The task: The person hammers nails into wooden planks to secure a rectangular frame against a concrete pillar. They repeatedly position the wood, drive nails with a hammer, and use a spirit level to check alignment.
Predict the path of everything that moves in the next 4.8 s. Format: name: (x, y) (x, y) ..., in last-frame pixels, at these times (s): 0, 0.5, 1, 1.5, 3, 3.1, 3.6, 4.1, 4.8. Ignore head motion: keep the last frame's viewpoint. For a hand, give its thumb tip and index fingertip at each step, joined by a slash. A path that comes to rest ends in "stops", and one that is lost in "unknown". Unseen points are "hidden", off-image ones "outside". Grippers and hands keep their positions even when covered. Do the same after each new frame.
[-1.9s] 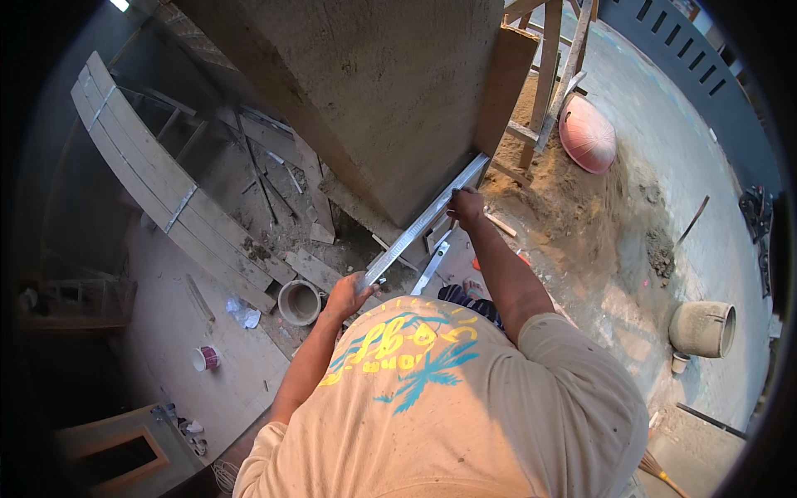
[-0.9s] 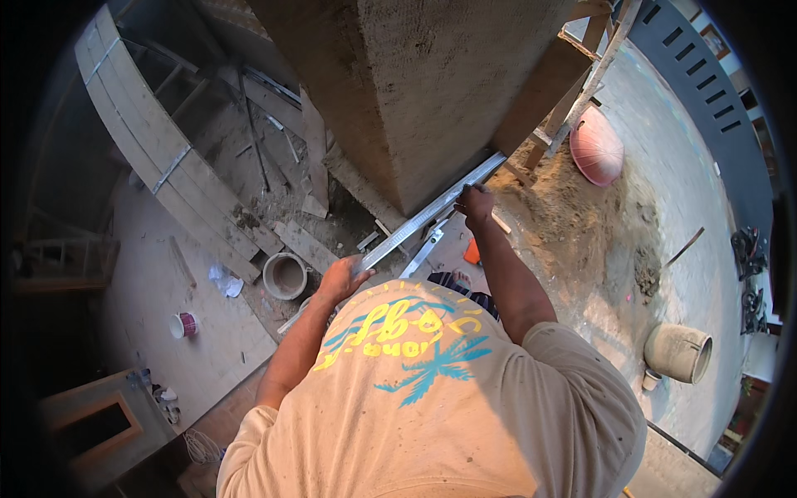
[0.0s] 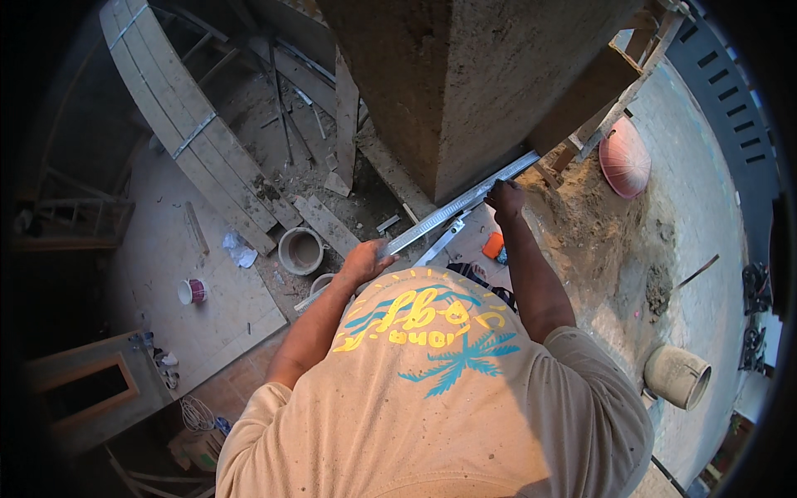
long silver metal channel: (451, 209) (456, 208) (463, 202) (474, 193) (453, 207) (453, 206) (453, 207) (457, 207) (360, 347)
left hand: (396, 259)/(388, 250) (398, 260)/(389, 252) (418, 246)/(407, 234) (420, 241)/(406, 232) (412, 225)/(414, 238) (412, 224)/(415, 238) (413, 226)/(413, 240) (411, 232)/(412, 245) (335, 366)/(341, 376)
right hand: (497, 180)/(494, 180) (497, 182)/(494, 181) (497, 182)/(493, 181) (493, 180)/(492, 179) (495, 182)/(492, 181) (494, 182)/(492, 181) (494, 181)/(491, 181) (492, 184)/(489, 185) (479, 342)/(483, 341)

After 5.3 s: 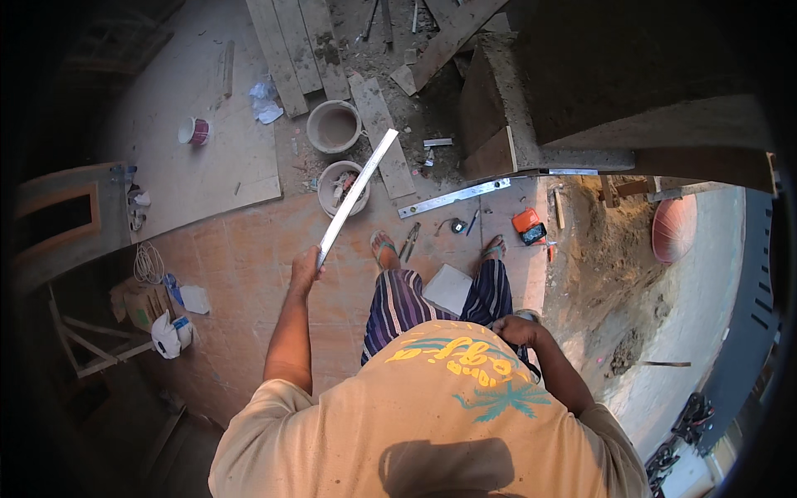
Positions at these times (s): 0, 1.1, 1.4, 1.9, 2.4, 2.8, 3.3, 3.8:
long silver metal channel: (339, 222) (375, 131) (364, 123) (348, 147) (367, 134) (377, 134) (376, 137) (372, 151)
red-handled tin snips: (550, 250) (547, 243) (546, 241) (544, 241) (554, 244) (526, 232) (532, 238) (437, 184)
left hand: (316, 247)/(323, 258) (357, 152)/(361, 158) (353, 144)/(354, 149) (340, 157)/(340, 163) (350, 151)/(352, 158) (361, 150)/(363, 157) (367, 147)/(371, 152) (368, 160)/(364, 159)
right hand: (498, 336)/(496, 340) (555, 240)/(560, 243) (555, 244)/(557, 246) (546, 249)/(550, 249) (559, 247)/(561, 253) (527, 233)/(523, 239) (529, 236)/(528, 226) (434, 191)/(438, 182)

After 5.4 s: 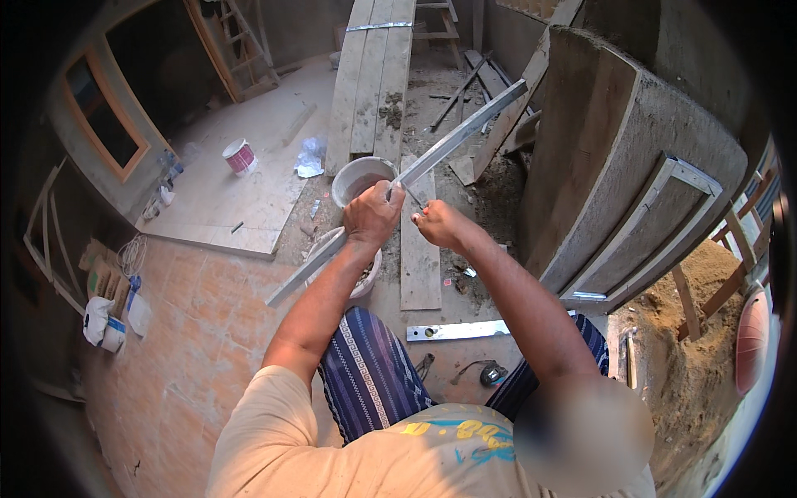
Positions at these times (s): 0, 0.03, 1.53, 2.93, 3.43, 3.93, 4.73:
long silver metal channel: (401, 182) (398, 184) (405, 221) (392, 226) (399, 220) stops
red-handled tin snips: (420, 205) (417, 207) (423, 242) (420, 253) (424, 243) stops
left hand: (396, 190)/(384, 199) (398, 190)/(385, 200) (399, 241)/(390, 228) (388, 239)/(379, 237) (401, 240)/(392, 245) (398, 239)/(387, 243) (397, 237)/(387, 241)
right hand: (409, 217)/(422, 228) (409, 217)/(423, 230) (421, 250)/(430, 259) (423, 264)/(425, 266) (421, 251)/(428, 249) (421, 252)/(427, 249) (433, 255)/(435, 252)

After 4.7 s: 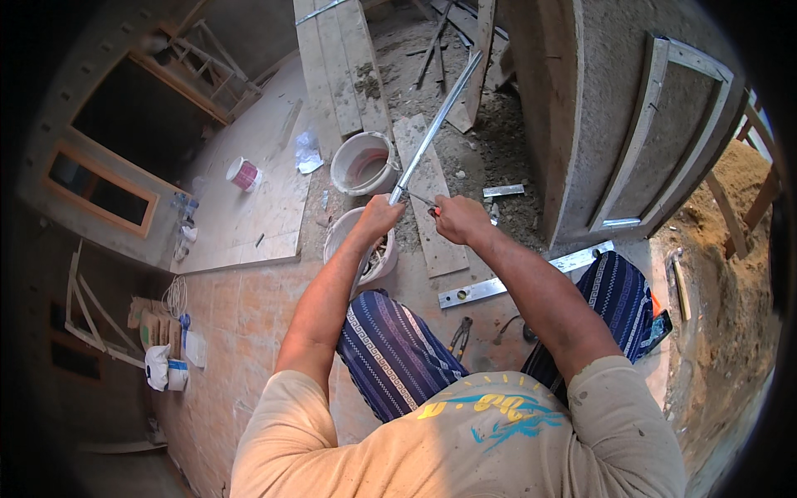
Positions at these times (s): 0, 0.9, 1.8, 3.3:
long silver metal channel: (400, 189) (397, 186) (404, 186) (351, 230)
left hand: (403, 206)/(395, 212) (407, 200)/(397, 206) (415, 199)/(403, 204) (413, 214)/(412, 211)
right hand: (442, 215)/(446, 211) (431, 213)/(437, 205) (436, 212)/(443, 205) (446, 225)/(453, 228)

